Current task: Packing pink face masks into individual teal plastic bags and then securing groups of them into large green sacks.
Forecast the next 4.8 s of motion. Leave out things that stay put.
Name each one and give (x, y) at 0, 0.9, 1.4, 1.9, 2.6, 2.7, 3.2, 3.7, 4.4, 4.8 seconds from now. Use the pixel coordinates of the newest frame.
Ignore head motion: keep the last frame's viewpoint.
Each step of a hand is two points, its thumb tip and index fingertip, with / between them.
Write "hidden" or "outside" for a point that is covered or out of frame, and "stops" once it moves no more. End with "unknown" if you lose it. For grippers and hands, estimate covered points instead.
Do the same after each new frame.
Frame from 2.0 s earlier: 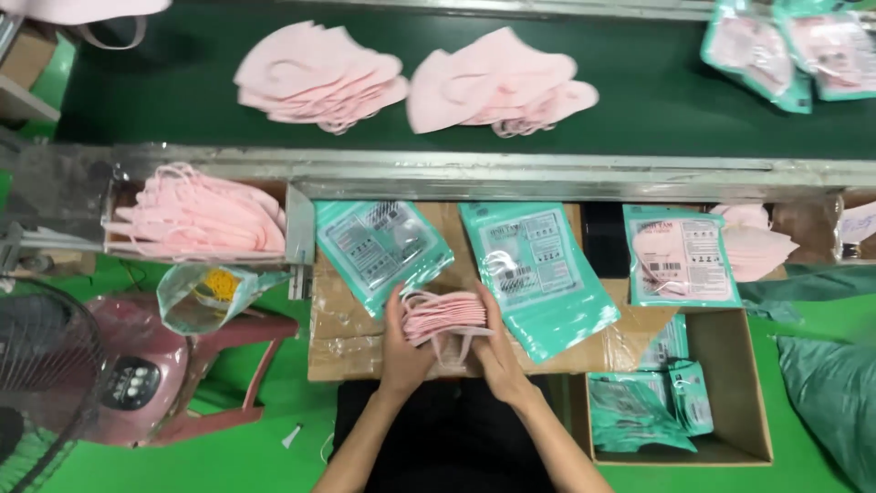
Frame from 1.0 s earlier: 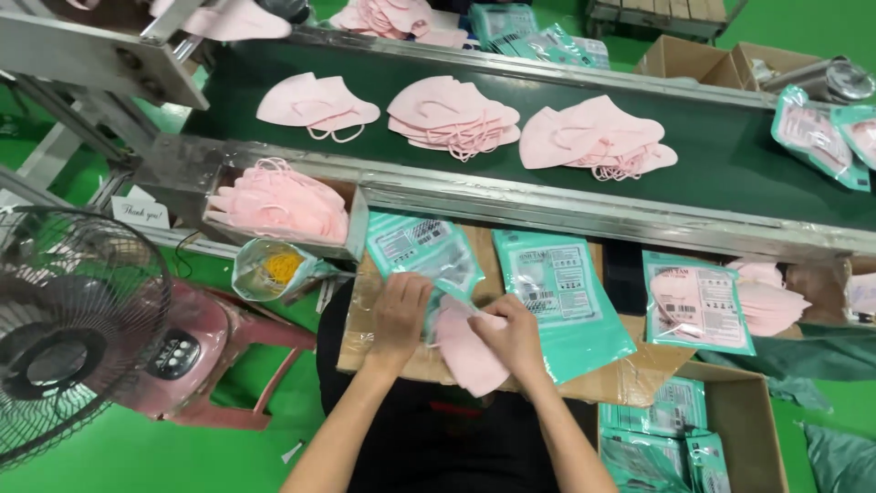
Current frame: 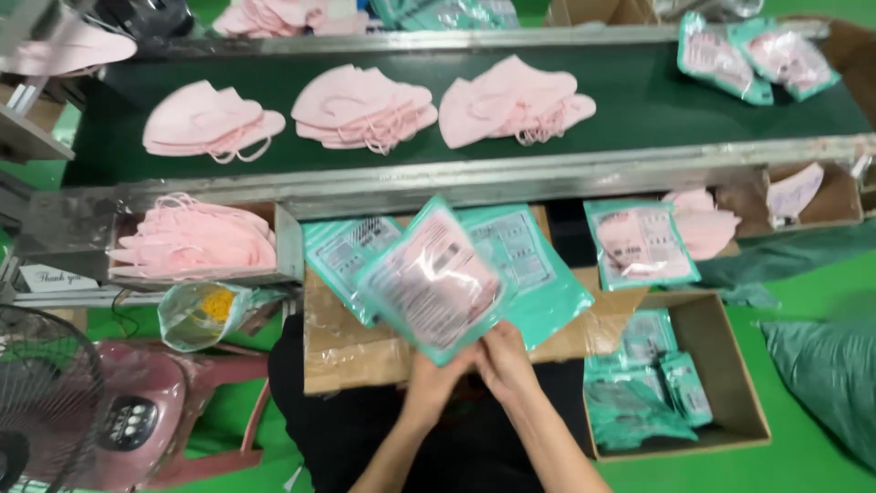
stack of pink face masks: (438, 288) (527, 357) (549, 307) hidden hidden hidden hidden hidden hidden hidden
stack of pink face masks: (513, 104) (513, 104) (513, 104) (504, 97) (446, 314) (448, 317) (458, 308) (411, 288) (433, 312) (402, 301)
teal plastic bag: (434, 279) (506, 358) (511, 326) (767, 89) (767, 89) (767, 89) hidden hidden hidden hidden
teal plastic bag: (349, 260) (349, 260) (349, 260) (349, 260) (349, 260) (349, 260) (349, 260) (359, 252) (408, 251) (340, 279)
left hand: (471, 349)/(467, 327) (490, 317)/(490, 306) (546, 274)/(542, 270) (525, 116)/(531, 100) (450, 334)/(416, 269) (452, 337)/(411, 274) (405, 324)/(391, 296) (408, 293)/(407, 273) (414, 327)/(405, 321) (387, 315)/(370, 305)
right hand: (475, 318)/(468, 322) (577, 303)/(576, 292) (564, 282)/(559, 272) (628, 160)/(643, 131) (451, 339)/(465, 270) (453, 340)/(470, 273) (476, 316)/(480, 290) (426, 277)/(418, 269) (447, 296)/(450, 285) (435, 333)/(425, 323)

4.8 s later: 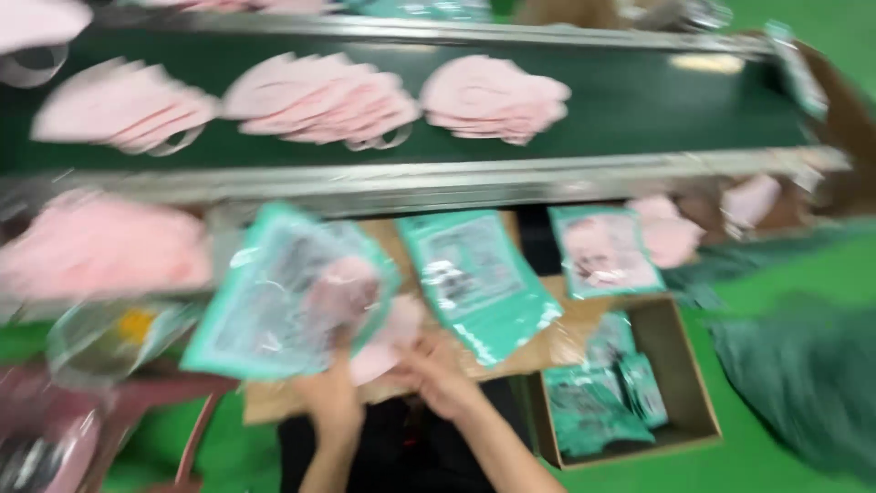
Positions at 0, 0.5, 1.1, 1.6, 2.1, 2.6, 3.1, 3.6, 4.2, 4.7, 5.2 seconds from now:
stack of pink face masks: (363, 315) (393, 340) (436, 377) (503, 315) hidden hidden hidden hidden hidden hidden hidden
stack of pink face masks: (493, 99) (493, 99) (493, 99) (493, 99) (520, 118) (407, 332) (410, 314) (383, 289) (409, 310) (377, 285) (400, 321)
teal plastic bag: (292, 293) (423, 338) (438, 367) (508, 308) (691, 104) (691, 104) (691, 104) (691, 104) hidden hidden hidden
teal plastic bag: hidden (318, 269) (318, 269) (318, 269) (318, 269) (318, 269) (318, 269) (306, 261) (367, 259) (353, 287) (352, 345)
left hand: (346, 331)/(327, 320) (405, 355)/(398, 311) (391, 344)/(390, 328) (482, 283)/(471, 259) (498, 127)/(515, 108) (416, 385)/(358, 307) (400, 344)/(358, 297) (359, 296)/(363, 281) (375, 335)/(358, 324) (383, 331)/(377, 317) (395, 344)/(390, 323)
right hand: (400, 350)/(389, 338) (435, 359)/(443, 327) (493, 312)/(487, 308) (532, 284)/(543, 274) (597, 213)/(612, 184) (409, 356)/(429, 282) (430, 327)/(425, 310) (399, 275)/(397, 265) (419, 297)/(422, 284) (426, 323)/(416, 324) (430, 339)/(426, 317)

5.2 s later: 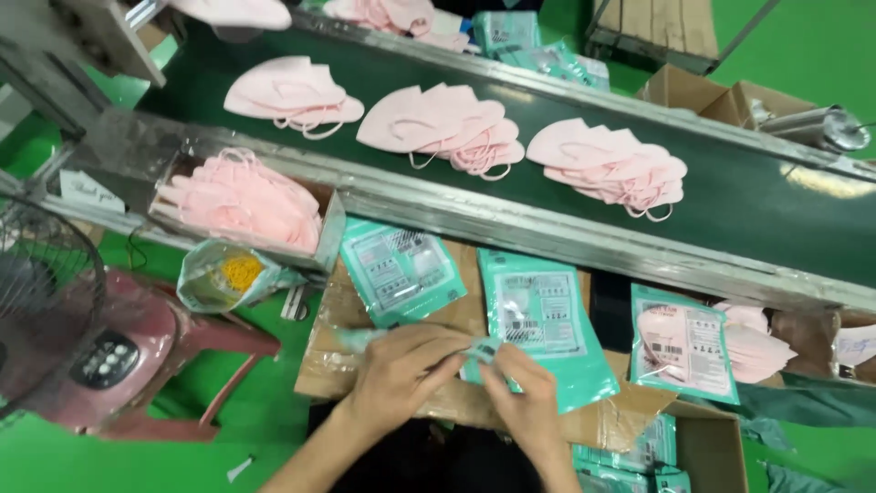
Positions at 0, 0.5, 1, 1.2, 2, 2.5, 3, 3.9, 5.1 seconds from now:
stack of pink face masks: (456, 341) (478, 394) (531, 382) (779, 264) (804, 226) stops
stack of pink face masks: (606, 164) (606, 164) (606, 164) (613, 161) (469, 344) (469, 340) (455, 328) (465, 331) (465, 402)
teal plastic bag: (418, 346) (483, 387) (541, 373) (788, 266) (804, 221) stops
teal plastic bag: (401, 271) (401, 271) (401, 271) (401, 271) (401, 271) (401, 271) (397, 261) (426, 277) (470, 392)
left hand: (460, 359)/(462, 337) (444, 352)/(446, 341) (531, 345)/(532, 332) (648, 239)/(647, 165) (463, 383)/(434, 291) (447, 349)/(434, 304) (429, 308)/(431, 293) (442, 338)/(438, 320) (448, 350)/(447, 344)
right hand: (485, 368)/(488, 345) (532, 347)/(530, 346) (565, 349)/(565, 350) (815, 293)/(817, 300) (465, 378)/(515, 298) (487, 341)/(487, 332) (471, 310)/(478, 294) (490, 327)/(494, 319) (537, 355)/(535, 342)

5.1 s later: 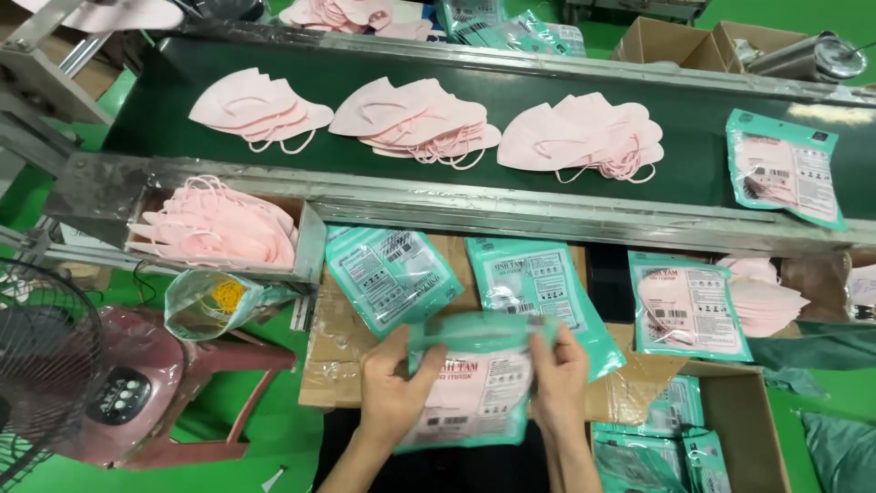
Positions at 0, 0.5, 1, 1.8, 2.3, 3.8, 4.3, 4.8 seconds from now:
stack of pink face masks: (468, 390) (518, 370) hidden hidden hidden hidden hidden hidden
stack of pink face masks: (580, 137) (580, 137) (586, 131) (472, 337) (472, 353) (441, 302) (460, 338) (482, 383)
teal plastic bag: (472, 379) (515, 362) (836, 166) (836, 166) (836, 166) hidden hidden hidden
teal plastic bag: (390, 277) (390, 277) (390, 277) (390, 277) (390, 277) (386, 272) (445, 334) (486, 376)
left hand: (434, 344)/(433, 338) (517, 326)/(514, 310) (613, 145)/(624, 133) (473, 372)/(430, 291) (438, 374)/(430, 322) (421, 323)/(411, 310) (464, 365)/(461, 326) (438, 339)/(435, 338)
right hand: (532, 336)/(529, 322) (559, 331)/(568, 312) (670, 251)/(695, 225) (471, 371)/(483, 335) (485, 362)/(480, 338) (479, 324)/(471, 309) (496, 362)/(491, 341) (549, 324)/(549, 318)

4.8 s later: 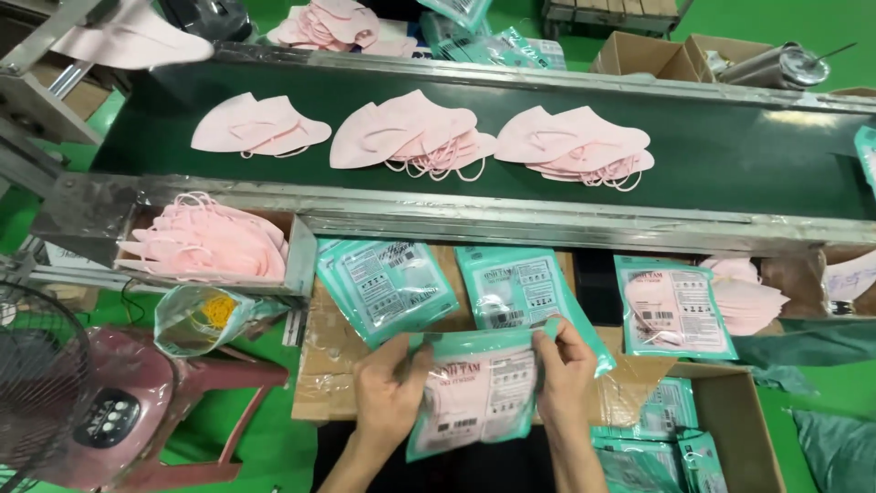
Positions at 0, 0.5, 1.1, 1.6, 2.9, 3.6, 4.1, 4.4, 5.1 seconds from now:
stack of pink face masks: (472, 394) (503, 385) hidden hidden hidden hidden hidden hidden hidden
stack of pink face masks: (574, 145) (574, 145) (588, 175) (452, 349) (441, 373) (442, 326) (445, 384) (468, 400) (490, 406)
teal plastic bag: (476, 388) (519, 367) (788, 165) (788, 165) (788, 165) (788, 165) (788, 165) (788, 165) hidden
teal plastic bag: (393, 288) (393, 288) (393, 288) (393, 288) (401, 309) (415, 309) (427, 382) (473, 388) (494, 397)
left hand: (426, 352)/(423, 351) (503, 346)/(498, 337) (577, 187)/(605, 160) (453, 393)/(410, 310) (414, 344)/(409, 339) (439, 351)/(433, 335) (467, 384)/(465, 352) (427, 357)/(426, 349) (484, 361)/(480, 356)
right hand: (536, 333)/(535, 327) (528, 352)/(527, 335) (662, 261)/(693, 223) (460, 384)/(470, 320) (447, 352)/(458, 342) (477, 363)/(464, 353) (483, 391)/(489, 369) (529, 353)/(531, 337) (530, 358)/(525, 348)

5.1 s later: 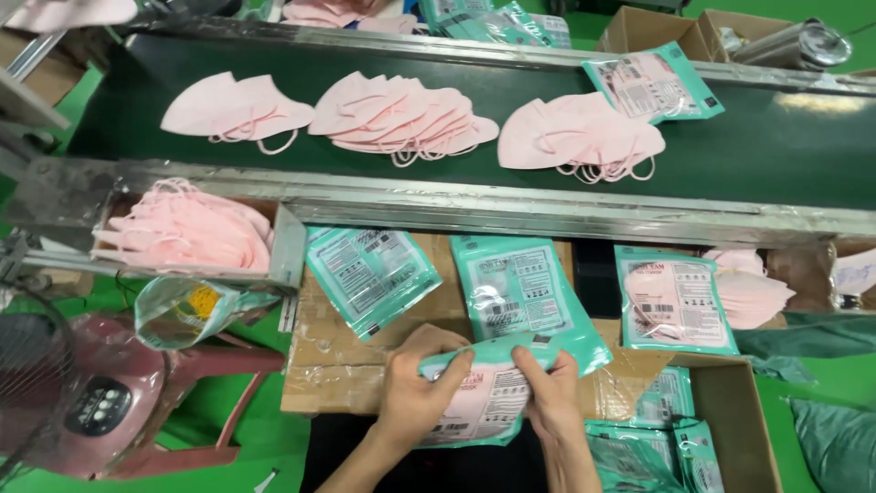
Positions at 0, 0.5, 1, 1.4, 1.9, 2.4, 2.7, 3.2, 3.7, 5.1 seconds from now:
stack of pink face masks: (579, 136) (588, 127) (560, 200) (447, 347) (440, 336) (478, 316) (427, 316) (432, 343) (411, 333) (479, 393)
teal plastic bag: (482, 389) (796, 159) (796, 159) (796, 159) (796, 159) (796, 159) (796, 159) (796, 159) (796, 159) hidden
teal plastic bag: (371, 278) (371, 278) (371, 278) (371, 278) (371, 278) (363, 270) (363, 266) (397, 279) (355, 297) (486, 382)
pile of teal plastic bags: (520, 294) (520, 294) (547, 315) (537, 309) stops
left hand: (468, 356)/(465, 350) (614, 154)/(616, 124) (503, 215)/(522, 178) (429, 373)/(417, 316) (452, 378)/(407, 302) (410, 307)/(407, 287) (405, 308)/(408, 290) (423, 356)/(421, 342) (404, 344)/(393, 327) (464, 350)/(463, 334)
right hand: (519, 350)/(514, 339) (658, 240)/(665, 228) (477, 313)/(480, 284) (460, 366)/(460, 321) (446, 373)/(471, 303) (504, 313)/(503, 300) (455, 294)/(453, 285) (454, 322)/(461, 307) (448, 360)/(434, 341) (514, 343)/(508, 336)

